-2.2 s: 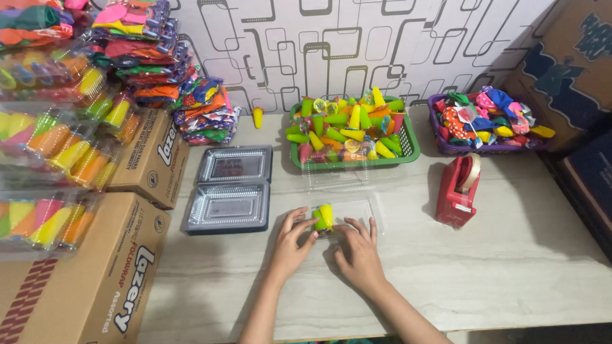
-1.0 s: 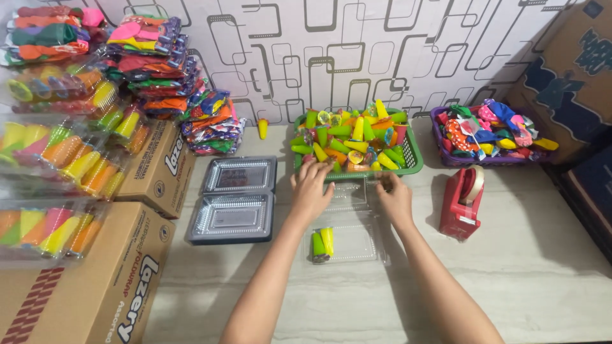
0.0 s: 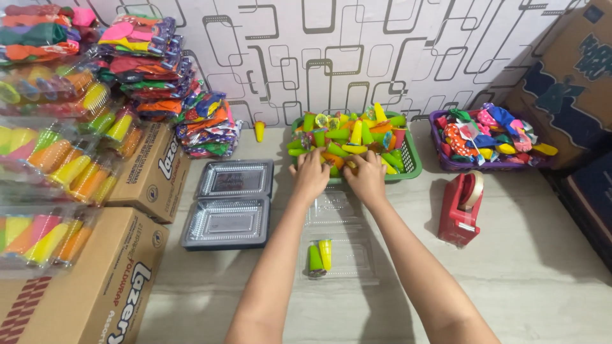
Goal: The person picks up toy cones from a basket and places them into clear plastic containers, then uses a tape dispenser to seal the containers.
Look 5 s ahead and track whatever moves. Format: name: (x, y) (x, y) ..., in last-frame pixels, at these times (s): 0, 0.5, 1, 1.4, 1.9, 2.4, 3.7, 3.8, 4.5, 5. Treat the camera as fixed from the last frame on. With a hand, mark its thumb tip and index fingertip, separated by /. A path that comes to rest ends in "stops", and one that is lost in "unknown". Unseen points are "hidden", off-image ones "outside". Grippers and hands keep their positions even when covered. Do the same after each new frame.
orange toy cone: (334, 161) (333, 160) (332, 159) (333, 163) (341, 169) (352, 202) (338, 253) (337, 256) (330, 260) (331, 254)
left hand: (325, 166)/(325, 151) (323, 168)/(324, 150) (321, 171)/(322, 151) (326, 163)/(329, 148) (328, 175)/(338, 161) (345, 204)/(347, 198) (305, 230)/(301, 212) (303, 232)/(299, 213) (308, 237)/(312, 230) (304, 228)/(310, 220)
right hand: (347, 170)/(348, 163) (345, 173)/(347, 165) (344, 169)/(345, 164) (342, 171)/(346, 167) (351, 170)/(355, 164) (369, 201)/(368, 189) (345, 263)/(349, 257) (344, 266)/(348, 261) (336, 273)/(346, 270) (338, 266)/(347, 263)

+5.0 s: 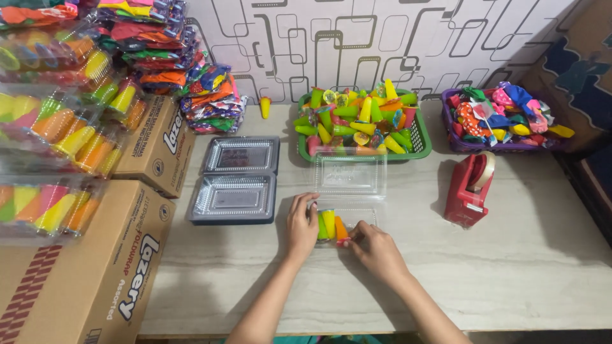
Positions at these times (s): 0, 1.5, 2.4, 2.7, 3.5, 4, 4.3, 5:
left hand: (312, 205)/(318, 198) (329, 235)/(332, 219) (328, 233)/(329, 217) (328, 235)/(330, 218) (328, 235)/(329, 217) (328, 235)/(329, 217) (322, 223)/(317, 202) (304, 141)/(311, 138)
right hand: (344, 244)/(354, 241) (346, 234)/(344, 227) (347, 233)/(349, 232) (348, 233)/(349, 232) (348, 234)/(349, 233) (349, 234)/(349, 233) (348, 234)/(349, 233) (345, 161)/(343, 156)

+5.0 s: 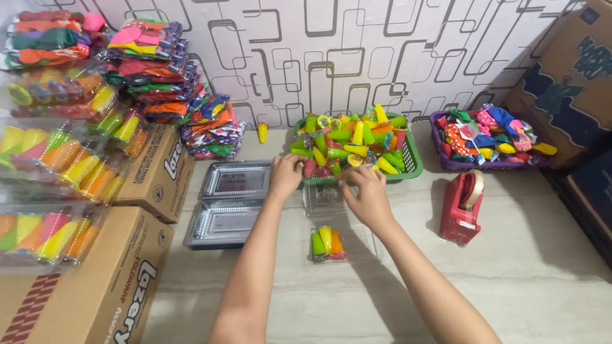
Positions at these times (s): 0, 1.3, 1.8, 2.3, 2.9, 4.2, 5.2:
pink toy cone: (309, 168) (312, 169) (313, 161) (330, 179) (342, 225) (343, 245) (345, 246)
left hand: (301, 165)/(307, 162) (303, 163)/(305, 159) (300, 157)/(303, 149) (320, 178)/(324, 168) (332, 216)/(340, 208) (338, 262)/(332, 237) (338, 263)/(332, 237)
right hand: (340, 184)/(338, 179) (326, 175)/(328, 169) (322, 168)/(326, 165) (339, 193)/(341, 186) (346, 232)/(350, 226) (352, 247)/(351, 243) (352, 247)/(352, 242)

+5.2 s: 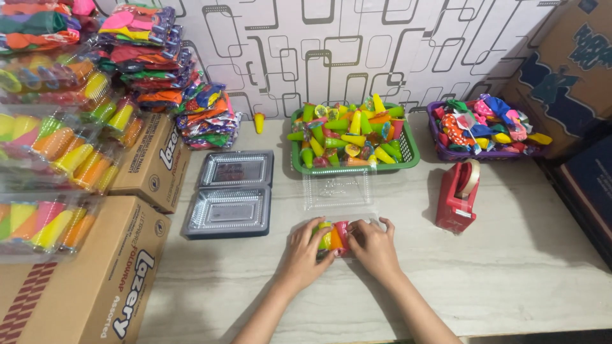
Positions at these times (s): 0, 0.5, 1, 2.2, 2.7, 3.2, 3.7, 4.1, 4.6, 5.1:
green toy cone: hidden (333, 159) (333, 159) (332, 160) (336, 154) (351, 193) (359, 227) (352, 242) (350, 243) (346, 237)
left hand: (336, 252)/(331, 227) (336, 252)/(331, 226) (332, 215)/(329, 196) (325, 160)/(327, 156) (330, 154)/(333, 151) (348, 205)/(345, 185) (360, 245)/(357, 222) (353, 259)/(349, 242) (349, 273)/(342, 249) (343, 264)/(341, 244)
right hand: (350, 236)/(350, 232) (350, 235)/(350, 232) (359, 196)/(360, 196) (342, 163)/(339, 158) (340, 144)/(337, 145) (360, 195)/(359, 188) (363, 243)/(366, 231) (359, 258)/(362, 253) (356, 259)/(360, 256) (352, 250)/(351, 247)

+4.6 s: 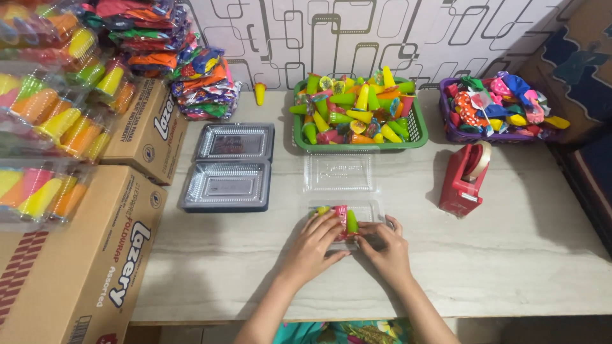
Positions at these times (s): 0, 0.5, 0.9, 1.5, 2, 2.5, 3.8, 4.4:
left hand: (349, 252)/(343, 228) (344, 243)/(342, 222) (342, 242)/(341, 220) (343, 241)/(341, 220) (343, 242)/(342, 221) (342, 243)/(342, 220) (318, 225)/(319, 221) (343, 180)/(345, 175)
right hand: (357, 238)/(361, 235) (354, 230)/(352, 226) (357, 228)/(354, 224) (357, 227)/(354, 223) (358, 227)/(356, 221) (358, 228)/(356, 221) (361, 226)/(356, 218) (395, 190)/(391, 181)

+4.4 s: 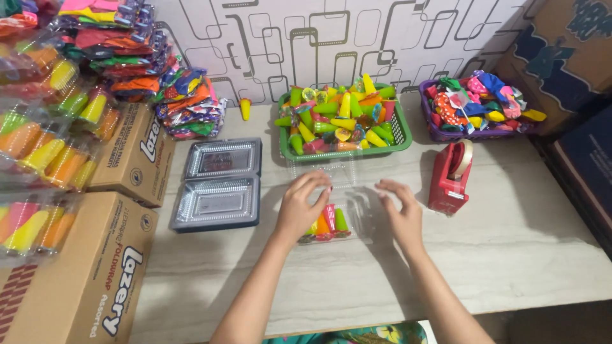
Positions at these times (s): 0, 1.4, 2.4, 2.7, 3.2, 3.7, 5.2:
yellow toy cone: (343, 123) (347, 127) (351, 135) (352, 148) (353, 175) (349, 204) (351, 217)
left hand: (328, 190)/(330, 185) (337, 133)/(338, 128) (345, 142)/(341, 139) (347, 157)/(343, 148) (336, 179)/(342, 172) (339, 195)/(344, 190) (308, 233)/(306, 220)
right hand: (382, 195)/(377, 187) (353, 140)/(350, 118) (364, 143)/(359, 130) (359, 152)/(364, 137) (360, 173)/(361, 160) (351, 202)/(349, 188) (359, 222)/(355, 214)

